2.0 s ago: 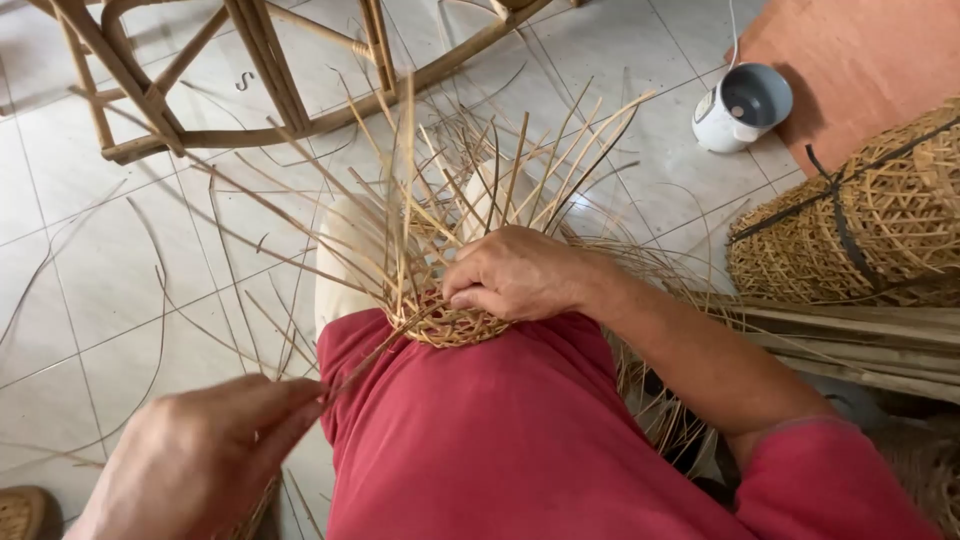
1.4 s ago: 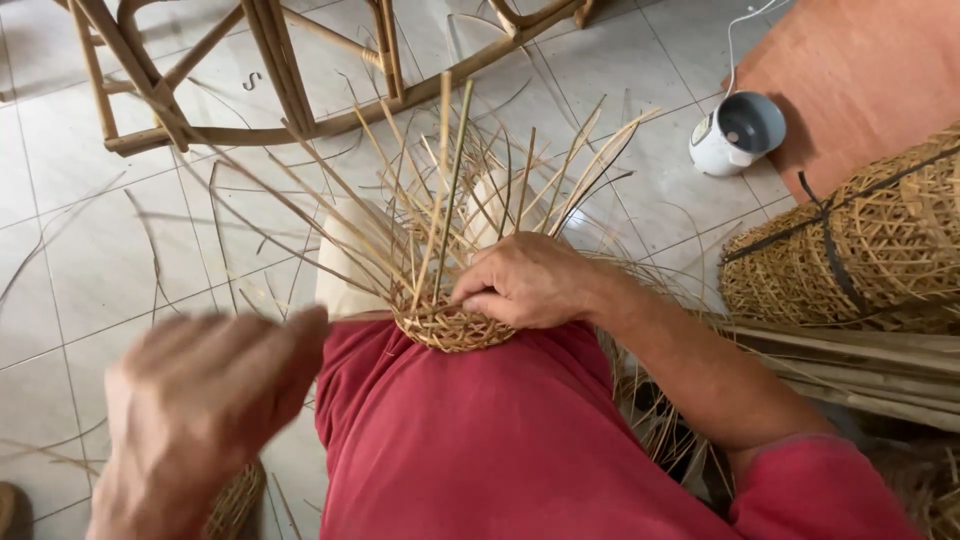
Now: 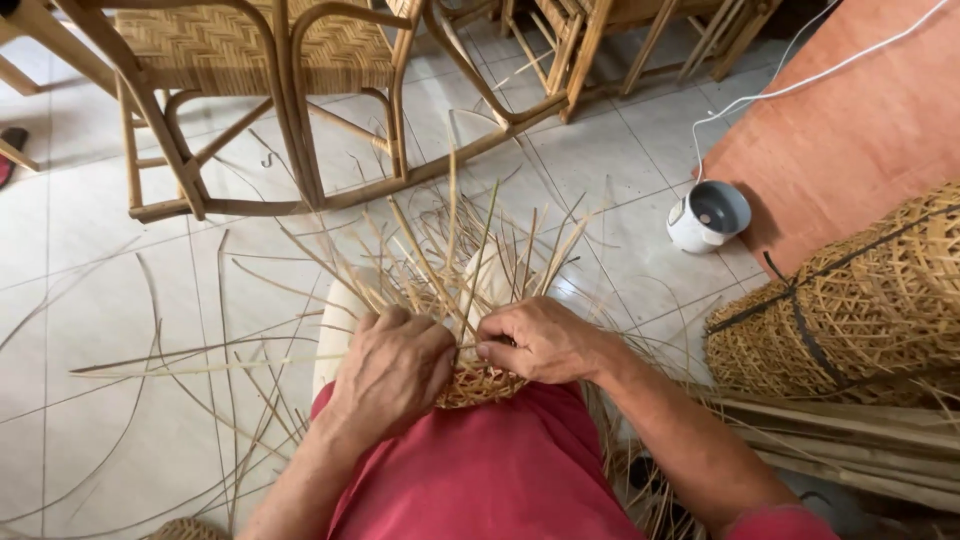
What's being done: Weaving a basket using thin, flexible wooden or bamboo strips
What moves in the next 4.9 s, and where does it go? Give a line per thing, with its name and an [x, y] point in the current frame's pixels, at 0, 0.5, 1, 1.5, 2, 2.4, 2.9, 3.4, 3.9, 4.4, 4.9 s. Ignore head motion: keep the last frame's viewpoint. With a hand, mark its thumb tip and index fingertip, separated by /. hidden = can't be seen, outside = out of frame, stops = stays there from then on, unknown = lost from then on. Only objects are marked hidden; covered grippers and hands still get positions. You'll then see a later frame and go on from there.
left hand: [453, 354]/[440, 356] [456, 374]/[449, 338] [454, 368]/[446, 322] [453, 387]/[450, 336] [454, 385]/[456, 342] [453, 378]/[453, 341] [460, 386]/[456, 341] [458, 388]/[462, 350] [467, 373]/[467, 352] [466, 384]/[468, 360] [467, 387]/[470, 362]
right hand: [478, 344]/[485, 356] [474, 336]/[485, 352] [485, 350]/[476, 332] [484, 367]/[472, 336] [486, 365]/[472, 338] [528, 351]/[526, 332] [482, 380]/[479, 342] [482, 372]/[476, 349] [485, 346]/[471, 306] [485, 340]/[478, 333] [464, 343]/[468, 338]

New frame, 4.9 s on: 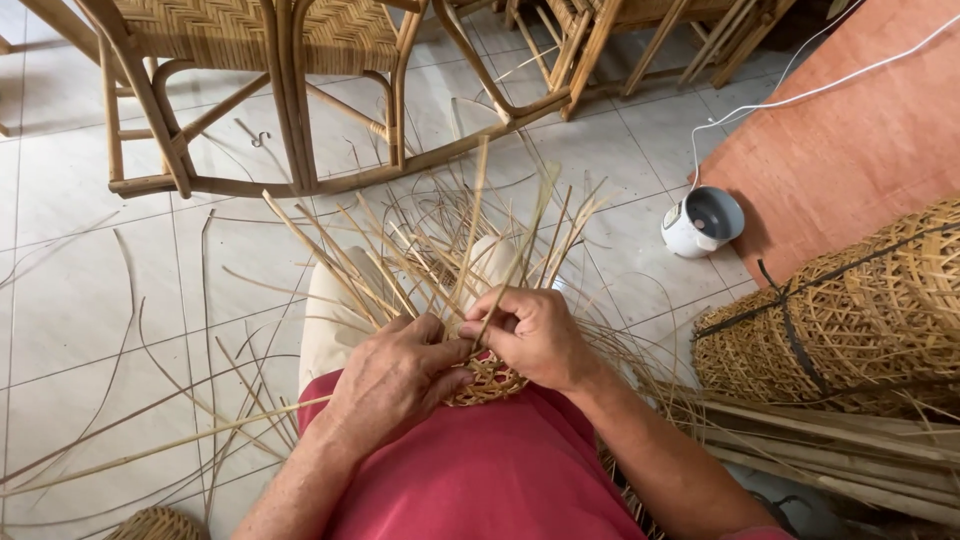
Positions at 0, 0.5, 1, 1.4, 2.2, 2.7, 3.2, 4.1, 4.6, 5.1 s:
small unfinished woven basket: [477, 368] [468, 364] [456, 363] [458, 361] [458, 359] [467, 358] [470, 355] [465, 360] [465, 364] [453, 358]
left hand: [467, 376]/[471, 351] [464, 370]/[455, 350] [445, 345]/[450, 339] [446, 345]/[450, 337] [442, 349]/[453, 343] [443, 347]/[453, 344] [444, 346]/[455, 341] [445, 343]/[460, 341] [439, 342]/[449, 333] [378, 375]/[373, 331]
right hand: [466, 331]/[470, 327] [475, 351]/[453, 321] [474, 353]/[462, 315] [474, 349]/[455, 301] [472, 358]/[456, 324] [476, 377]/[466, 329] [473, 376]/[485, 319] [492, 339]/[465, 293] [477, 340]/[471, 341] [476, 345]/[466, 346]

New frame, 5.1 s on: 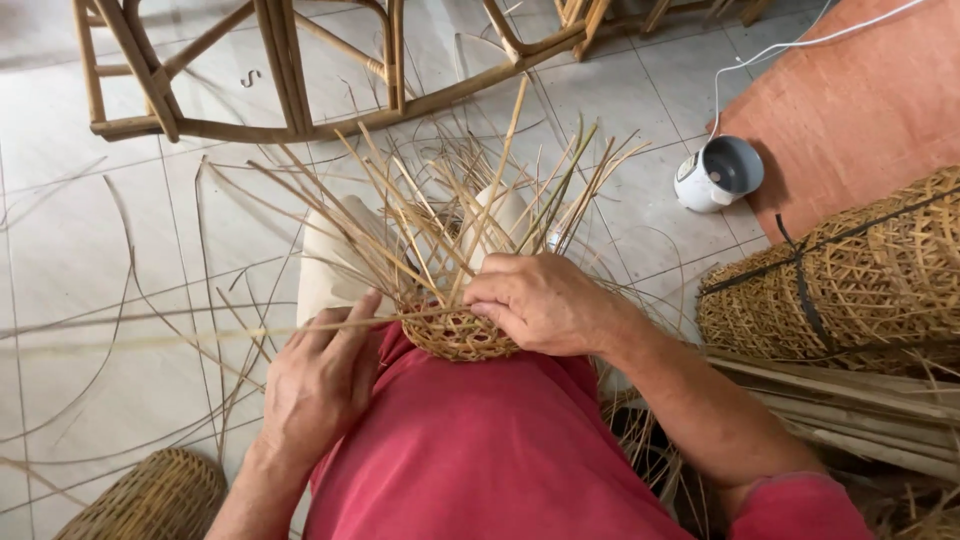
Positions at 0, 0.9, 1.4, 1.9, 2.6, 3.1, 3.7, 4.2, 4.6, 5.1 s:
small unfinished woven basket: [456, 320] [461, 327] [454, 327] [469, 326] [463, 313] [483, 312] stops
left hand: [377, 336]/[372, 290] [467, 255]/[491, 252] [411, 289]/[390, 292] [431, 329]/[432, 321] [374, 379]/[379, 353] [461, 286]/[473, 278] [470, 299]/[481, 280] [468, 304]/[472, 298] [466, 295]/[474, 290] [470, 314]/[469, 305]
right hand: [480, 306]/[469, 307] [459, 303]/[467, 308] [463, 306]/[453, 302] [463, 303]/[462, 310] [495, 303]/[482, 304] [496, 314]/[500, 315] [495, 303]/[494, 318] [501, 296]/[504, 313] [486, 309]/[508, 307] [485, 312]/[495, 317]

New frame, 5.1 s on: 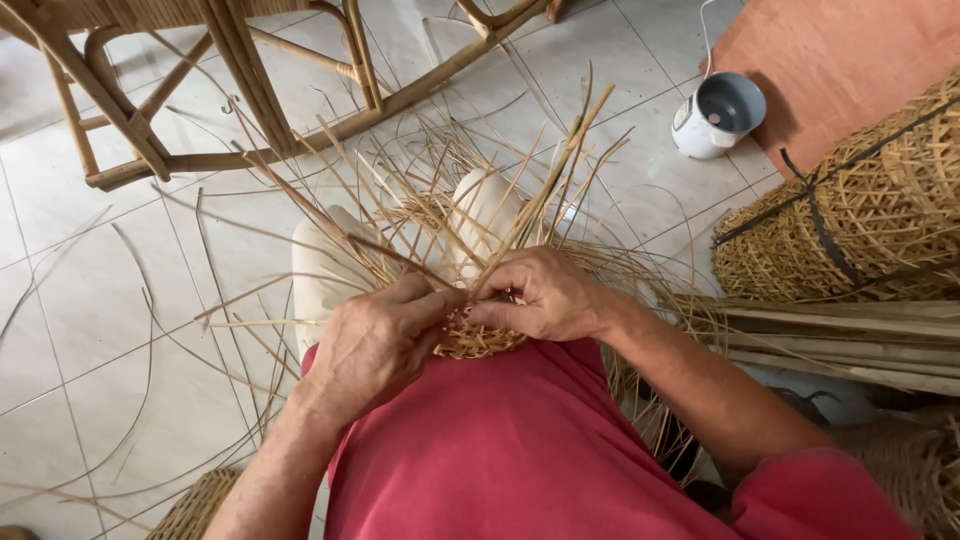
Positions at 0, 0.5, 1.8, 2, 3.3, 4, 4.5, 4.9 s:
left hand: [454, 320]/[454, 310] [433, 314]/[457, 300] [451, 310]/[458, 295] [442, 307]/[450, 296] [439, 317]/[452, 302] [433, 314]/[448, 292] [434, 314]/[446, 286] [428, 320]/[440, 292]
right hand: [471, 315]/[483, 317] [473, 297]/[476, 307] [467, 306]/[467, 293] [479, 314]/[466, 268] [483, 333]/[487, 293] [485, 329]/[470, 289] [501, 327]/[474, 295] [488, 333]/[477, 303]

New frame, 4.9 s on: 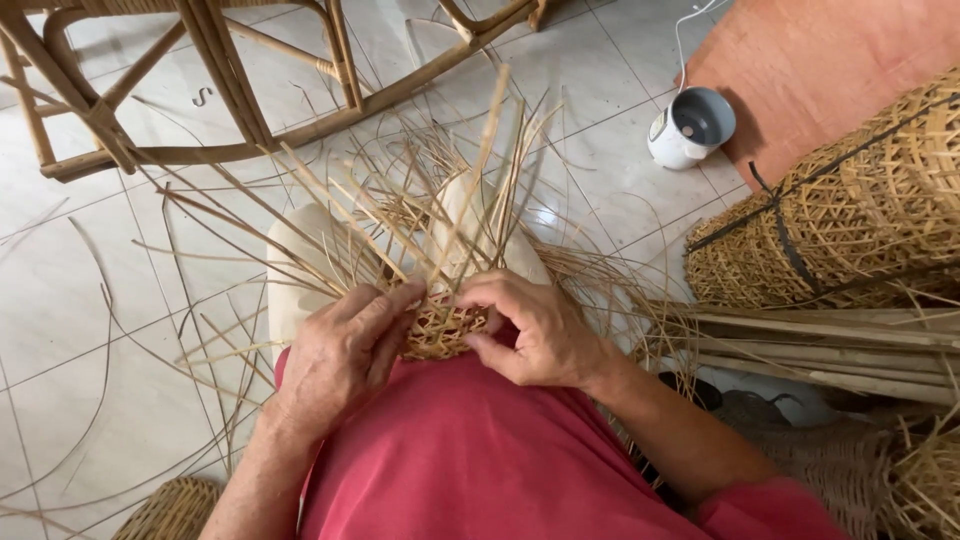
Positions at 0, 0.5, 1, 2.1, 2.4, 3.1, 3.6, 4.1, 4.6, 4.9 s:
small unfinished woven basket: [441, 318] [440, 286] [431, 282] [441, 304] [428, 313] [428, 325] [430, 347] [436, 352] stops
left hand: [407, 318]/[420, 290] [426, 398]/[468, 363] [428, 408]/[464, 368] [399, 287]/[420, 263] [391, 287]/[409, 264] [401, 304]/[412, 270] [406, 319]/[416, 297] [412, 331]/[419, 307] [411, 339]/[413, 309] [413, 342]/[421, 311]
right hand: [468, 331]/[457, 301] [537, 287]/[523, 243] [526, 296]/[499, 206] [524, 284]/[514, 251] [460, 311]/[437, 270] [457, 330]/[446, 286] [447, 350]/[427, 304] [454, 360]/[433, 317] [458, 370]/[439, 325] [459, 372]/[436, 327]

